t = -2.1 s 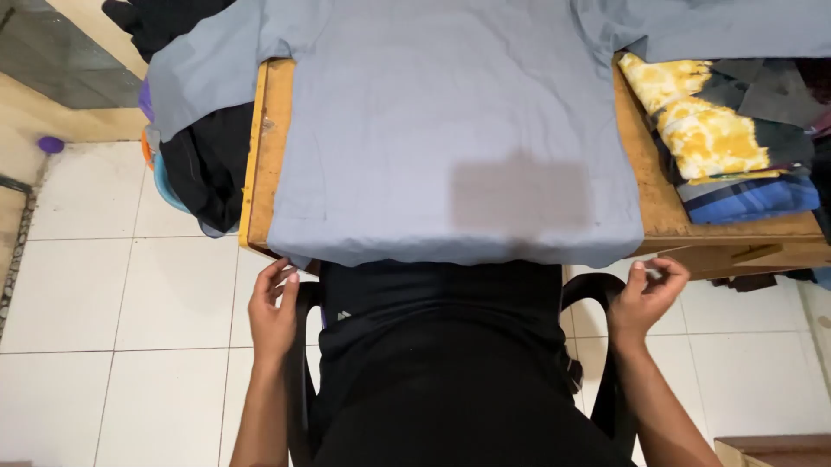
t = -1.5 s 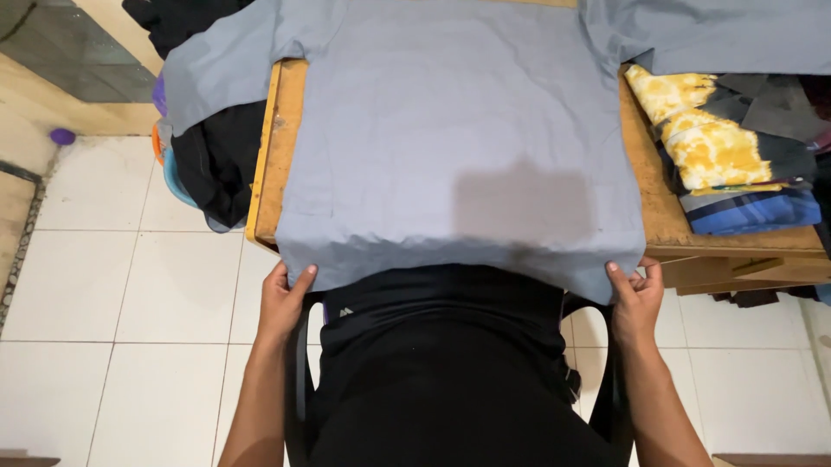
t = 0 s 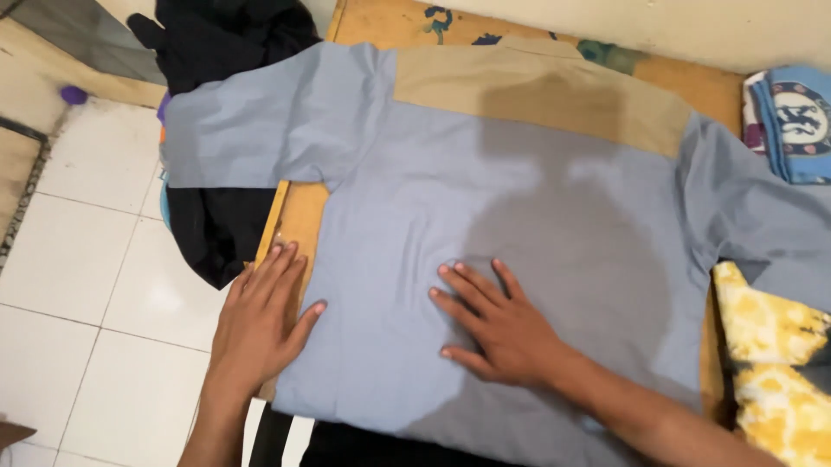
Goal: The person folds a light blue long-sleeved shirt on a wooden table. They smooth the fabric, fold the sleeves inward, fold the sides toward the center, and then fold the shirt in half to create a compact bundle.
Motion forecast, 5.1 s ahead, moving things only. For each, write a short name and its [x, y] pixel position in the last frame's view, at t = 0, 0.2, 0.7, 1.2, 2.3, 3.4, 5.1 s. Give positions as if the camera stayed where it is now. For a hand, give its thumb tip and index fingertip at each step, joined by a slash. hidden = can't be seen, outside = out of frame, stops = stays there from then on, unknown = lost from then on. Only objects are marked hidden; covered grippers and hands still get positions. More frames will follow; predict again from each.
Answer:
light blue long-sleeved shirt: [513, 233] [510, 218] [486, 232] [499, 220] [488, 249] [506, 271] [566, 279]
left hand: [320, 306]/[303, 258] [321, 294]/[303, 248] [279, 289]/[279, 280] [171, 168]/[171, 177] [273, 172]/[260, 139] [319, 373]/[289, 336] outside
right hand: [445, 352]/[433, 294] [444, 339]/[432, 282] [436, 346]/[425, 287] [330, 245]/[334, 216] [322, 97]/[326, 90] [629, 152]/[626, 143] outside

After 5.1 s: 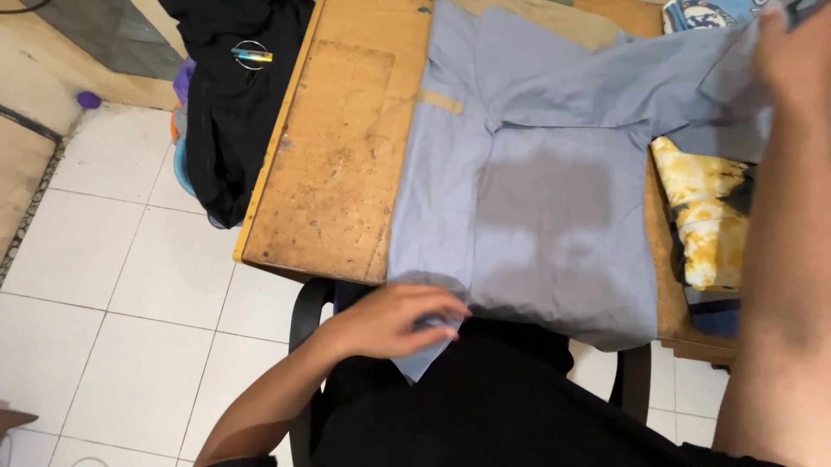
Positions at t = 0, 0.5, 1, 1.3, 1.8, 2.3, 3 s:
light blue long-sleeved shirt: [532, 156] [526, 155] [521, 153] [518, 150] [514, 156] [528, 163] [528, 156]
left hand: [454, 332]/[468, 314] [391, 314]/[391, 290] [407, 309]/[415, 294] [410, 323]/[413, 318] [396, 323]/[393, 304] [399, 334]/[395, 319] [386, 312]/[381, 297]
right hand: [765, 1]/outside [438, 192]/[433, 156] [440, 168]/[429, 133] [444, 180]/[437, 138] [528, 267]/[543, 217] [556, 273]/[573, 231] [451, 274]/[445, 233]

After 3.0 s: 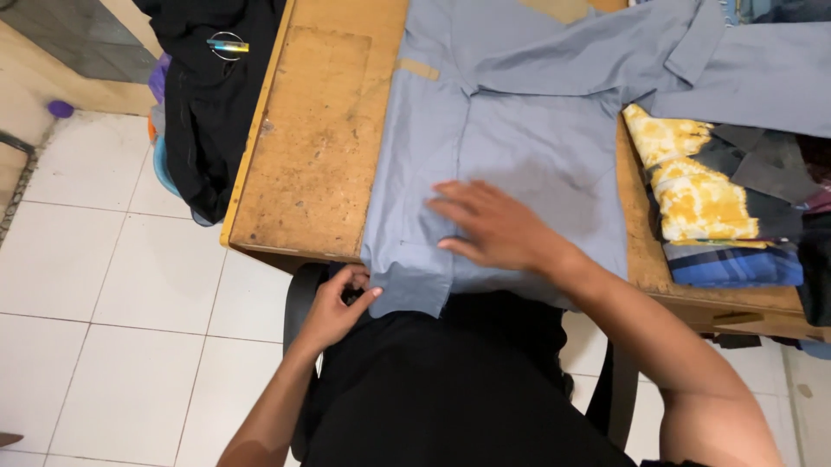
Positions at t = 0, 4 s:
left hand: [377, 292]/[371, 278] [360, 302]/[355, 287]

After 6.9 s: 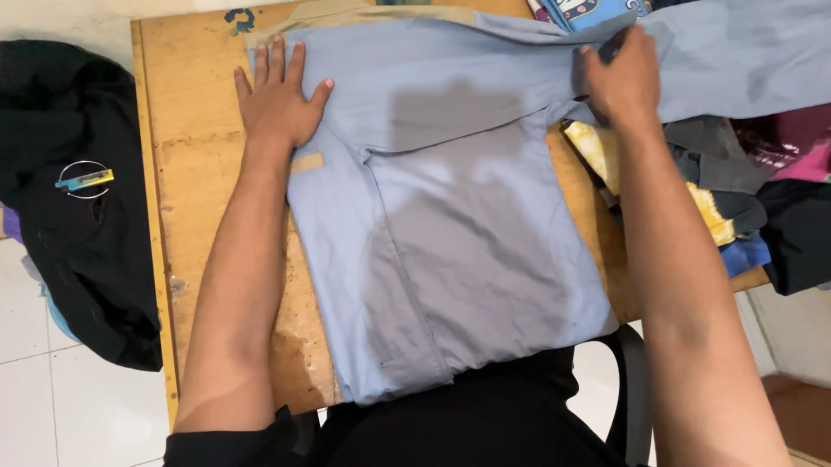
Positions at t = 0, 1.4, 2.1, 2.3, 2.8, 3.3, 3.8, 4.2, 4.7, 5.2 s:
light blue long-sleeved shirt: [435, 175] [434, 203] [431, 215] [429, 215] [427, 216] [427, 209] [430, 190] [435, 188] [437, 187] [426, 186]
left hand: [329, 78]/[298, 41] [332, 164]/[324, 139] [409, 378]/[373, 319] [431, 423]/[402, 343] [398, 409]/[399, 353] [338, 227]/[331, 198] [331, 94]/[315, 60] [352, 106]/[319, 55] [349, 103]/[328, 64] [358, 112]/[335, 63]
right hand: [584, 45]/[615, 37] [416, 249]/[415, 241] [420, 244]/[419, 233] [420, 243]/[420, 233] [418, 244]/[420, 237] [503, 148]/[510, 155] [643, 77]/[635, 73] [698, 7]/[698, 10] [650, 38]/[669, 68] [522, 169]/[525, 164]

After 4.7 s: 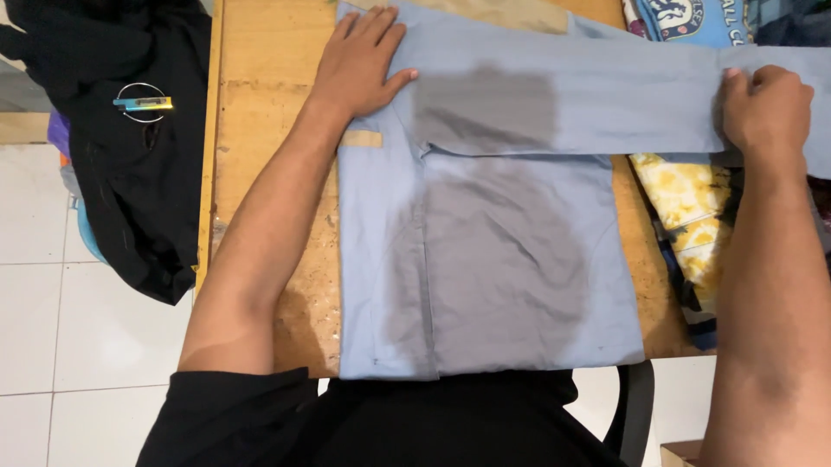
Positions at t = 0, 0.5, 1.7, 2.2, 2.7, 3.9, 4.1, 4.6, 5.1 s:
light blue long-sleeved shirt: [480, 175] [476, 171] [476, 175] [474, 169] [472, 166] [463, 162] stops
left hand: [417, 71]/[404, 26] [424, 81]/[410, 26] [386, 16]/[377, 31] [376, 4]/[375, 18] outside [413, 38]/[400, 37] [412, 35]/[398, 37] unknown
right hand: [735, 68]/[747, 104] [582, 173]/[586, 169] [418, 360]/[435, 359] [477, 190]/[492, 189] [479, 119]/[501, 136] [498, 118]/[531, 145] [507, 138]/[521, 153] [504, 176]/[528, 145] [506, 113]/[515, 109]

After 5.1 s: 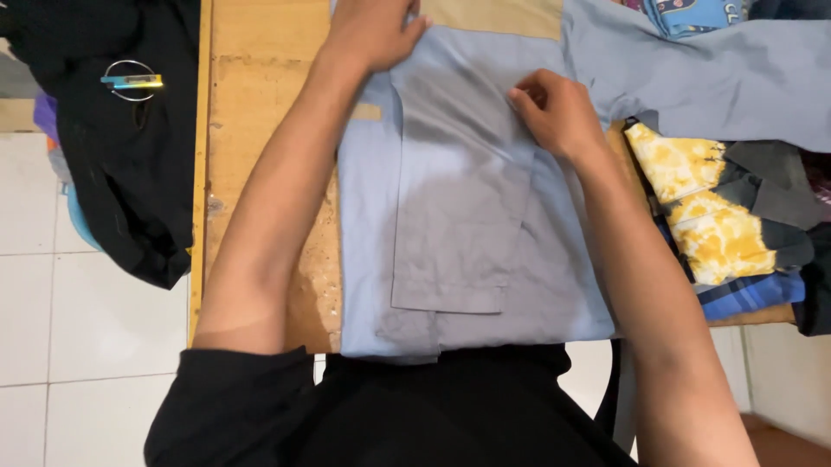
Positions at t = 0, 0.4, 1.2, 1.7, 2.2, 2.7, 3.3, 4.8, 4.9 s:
light blue long-sleeved shirt: [465, 149] [487, 154] [505, 190] [500, 180] [500, 195] [500, 198] [492, 173] [466, 152] [469, 153]
right hand: [514, 93]/[522, 89] [494, 170]/[503, 165] [470, 319]/[469, 296] [476, 301]/[460, 256] [472, 328]/[470, 311] [459, 375]/[462, 350] [441, 228]/[433, 204] unknown

